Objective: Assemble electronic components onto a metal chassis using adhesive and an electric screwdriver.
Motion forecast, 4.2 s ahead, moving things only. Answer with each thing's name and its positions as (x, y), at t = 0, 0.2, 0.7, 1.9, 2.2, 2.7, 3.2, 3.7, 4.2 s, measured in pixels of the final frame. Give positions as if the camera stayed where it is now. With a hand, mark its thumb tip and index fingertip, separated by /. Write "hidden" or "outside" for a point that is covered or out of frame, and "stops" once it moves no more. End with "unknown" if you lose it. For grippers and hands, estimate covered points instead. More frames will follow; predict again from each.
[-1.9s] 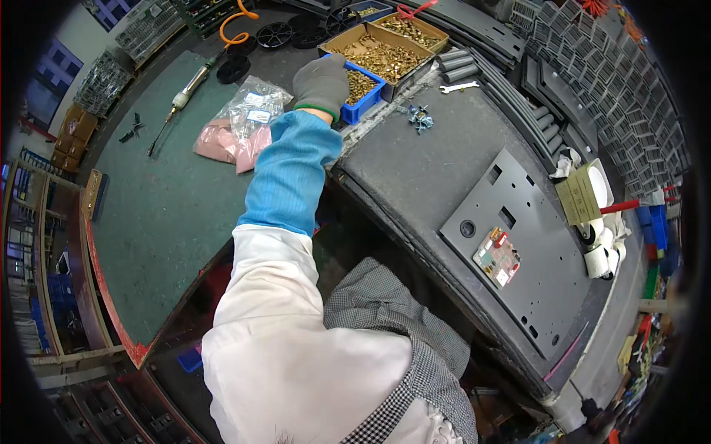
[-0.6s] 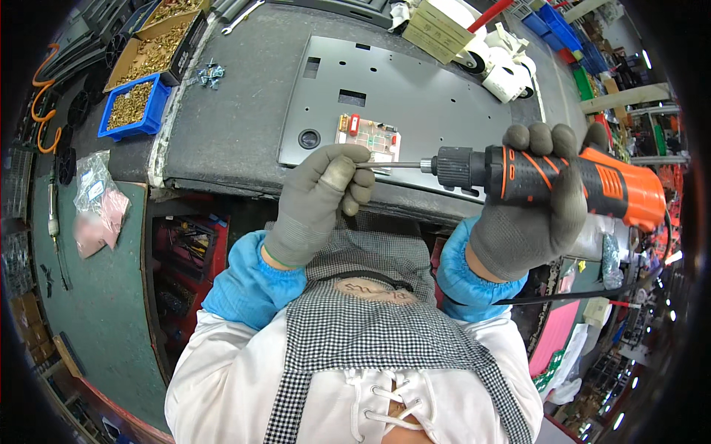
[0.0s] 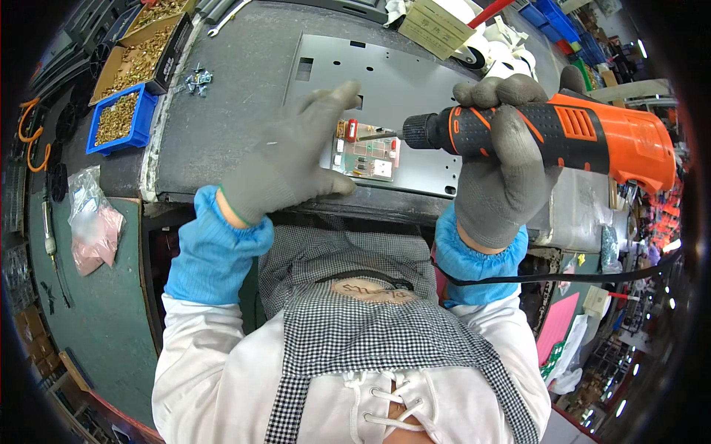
orange and black electric screwdriver: (550, 135) (539, 135) (525, 131) (580, 181) (555, 190) (554, 169) (550, 174) (567, 184) (574, 196)
left hand: (339, 179)/(351, 78) (339, 181)/(358, 85) (339, 175)/(354, 92) (230, 65)/(213, 46) (238, 72)/(223, 63) (187, 55)/(180, 51) (171, 55)/(164, 50) (224, 41)/(223, 41) (349, 161)/(374, 160)
right hand: (503, 117)/(520, 83) (502, 130)/(541, 71) (450, 141)/(519, 47) (551, 178)/(548, 144) (513, 205)/(549, 118) (526, 181)/(517, 152) (524, 182)/(521, 148) (551, 191)/(544, 141) (620, 229)/(596, 164)

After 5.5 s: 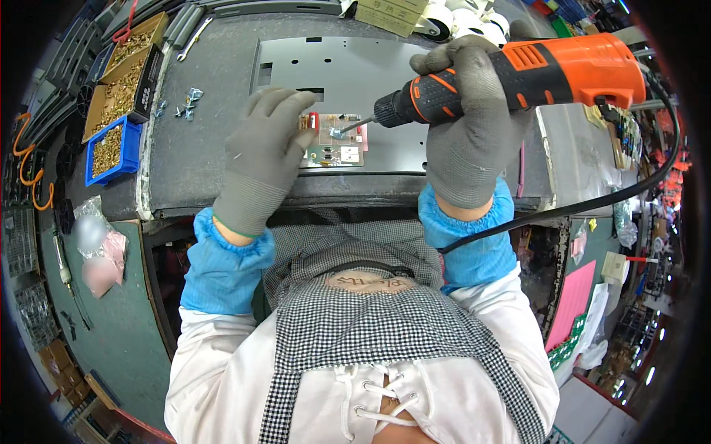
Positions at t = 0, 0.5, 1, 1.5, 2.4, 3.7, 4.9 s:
orange and black electric screwdriver: (517, 78) (395, 20) (376, 11) (361, 6) (628, 89) (611, 184) (611, 184)
white caster wheel with bracket: hidden hidden hidden hidden hidden (484, 75) (456, 129)
left hand: (307, 132)/(311, 98) (327, 137)/(332, 125) (331, 138)/(327, 125) (329, 141)/(328, 131) (327, 138)/(328, 124) (512, 64)/(476, 62) (487, 134)/(447, 117)
right hand: (472, 57)/(501, 26) (328, 22)/(347, 5) (299, 38)/(325, 4) (292, 26)/outside (565, 96)/(531, 22) (591, 166)/(610, 156) (583, 160)/(599, 159)

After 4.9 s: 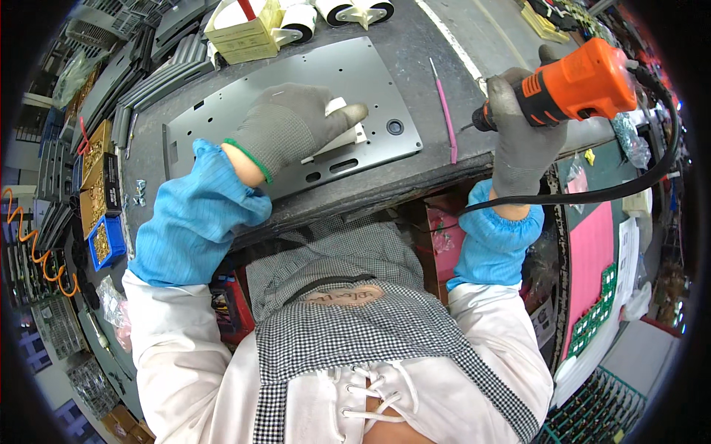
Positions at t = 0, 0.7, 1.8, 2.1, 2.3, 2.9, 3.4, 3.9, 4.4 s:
orange and black electric screwdriver: (555, 94) (569, 104) (621, 113) (542, 82) (477, 133) (525, 104) (483, 34) (406, 1) (398, 1)
white caster wheel with bracket: (336, 124) (353, 144) (336, 135) (336, 135) (336, 135) (338, 136) (336, 139) (345, 140) (350, 141)
left hand: (360, 115)/(324, 117) (328, 123)/(304, 99) (85, 187)/(88, 184) (184, 182)/(220, 170) (304, 216)/(318, 203) (334, 180)/(314, 138) (338, 170)/(316, 123) (314, 170)/(309, 133) (319, 173)/(309, 138)
right hand: (493, 81)/(524, 68) (517, 90)/(521, 85) (611, 83)/(593, 66) (638, 104)/(576, 5) (574, 173)/outside (568, 95)/(537, 24) (409, 42)/(403, 33) (347, 32)/(351, 22) (333, 39)/(347, 28)

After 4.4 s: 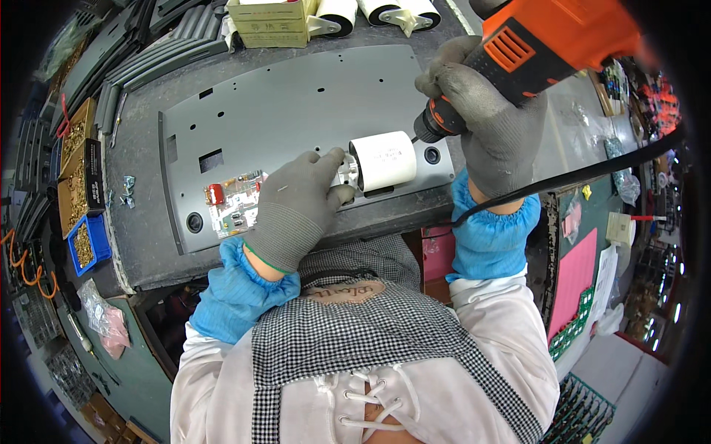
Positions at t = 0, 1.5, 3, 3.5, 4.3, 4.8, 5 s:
orange and black electric screwdriver: (517, 61) (533, 148) (540, 288) (565, 254) (445, 79) (559, 198) (552, 240)
left hand: (345, 194)/(336, 152) (339, 204)/(337, 186) (346, 210)/(360, 187) (357, 219)/(358, 197) (318, 220)/(343, 209) (305, 193)/(336, 196) (316, 191)/(360, 208)
right hand: (433, 73)/(443, 61) (579, 147)/(554, 77) (577, 373)/(552, 242) (569, 284)/(602, 138) (332, 134)/(346, 66) (413, 147)/(432, 59) (589, 289)/(601, 80)

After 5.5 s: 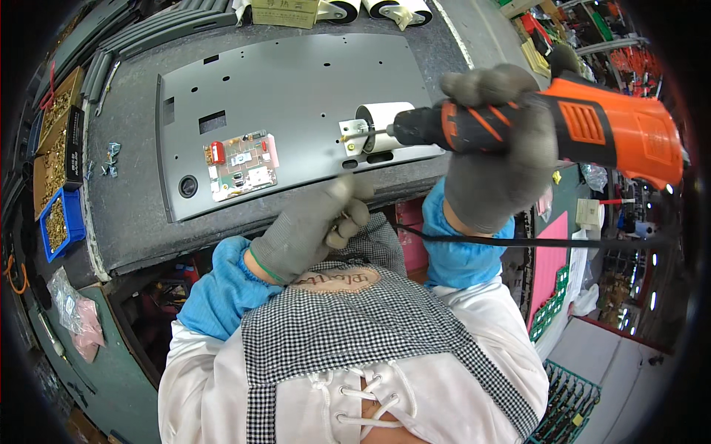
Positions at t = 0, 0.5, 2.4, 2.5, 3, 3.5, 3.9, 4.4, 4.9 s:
orange and black electric screwdriver: (550, 125) (476, 41) (554, 205) (555, 210) (584, 159) (505, 68) (521, 48) (535, 148) (535, 145)
grey metal chassis plate with circuit board: (294, 111) (294, 111) (294, 111) (294, 111) (294, 111) (294, 111) (301, 107) (296, 105) (339, 90)
white caster wheel with bracket: (380, 124) (380, 124) (380, 124) (380, 124) (380, 124) (380, 124) (380, 124) (406, 124) (495, 99)
left hand: (343, 178)/(365, 195) (342, 204)/(366, 196) (363, 161)/(377, 192) (359, 159)/(377, 186) (340, 184)/(360, 185) (126, 141)/(137, 130) (160, 136)/(162, 137) (148, 117)/(168, 127) (192, 146)/(238, 141)
right hand: (528, 110)/(530, 57) (385, 58)/(395, 10) (569, 224)/(567, 141) (564, 227)/(568, 140) (571, 146)/(561, 115) (467, 67)/(462, 59) (462, 74)/(466, 59) (527, 131)/(536, 107) (542, 148)/(548, 133)

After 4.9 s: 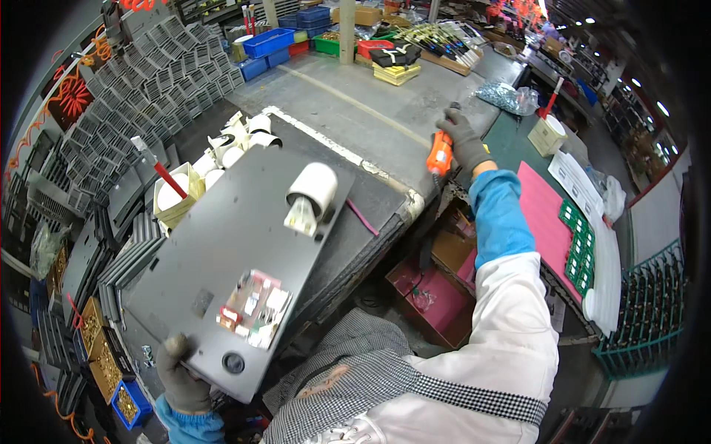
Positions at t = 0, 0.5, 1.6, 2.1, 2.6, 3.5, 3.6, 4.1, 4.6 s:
grey metal chassis plate with circuit board: (239, 261) (313, 121) (329, 77) (284, 80) stops
white caster wheel with bracket: (311, 192) (351, 67) (323, 52) (290, 56) stops
bare grey metal chassis plate: (78, 264) (78, 264) (78, 264) (78, 264) (82, 262) (80, 265) (80, 264) (77, 262) (79, 282)
left hand: (174, 336)/(198, 324) (323, 158)/(336, 164) (200, 314)/(208, 303) (125, 282)/(130, 276) (104, 236)/(105, 238) (112, 247)/(113, 229) (118, 249)/(114, 231) (88, 255)/(93, 245) (82, 321)/(79, 316)
right hand: (449, 143)/(440, 127) (387, 190)/(363, 173) (355, 89)/(353, 81) (305, 93)/(296, 94) (299, 241)/(287, 226) (290, 273)/(276, 259) (292, 269)/(280, 256) (280, 273)/(268, 259) (298, 313)/(271, 299)

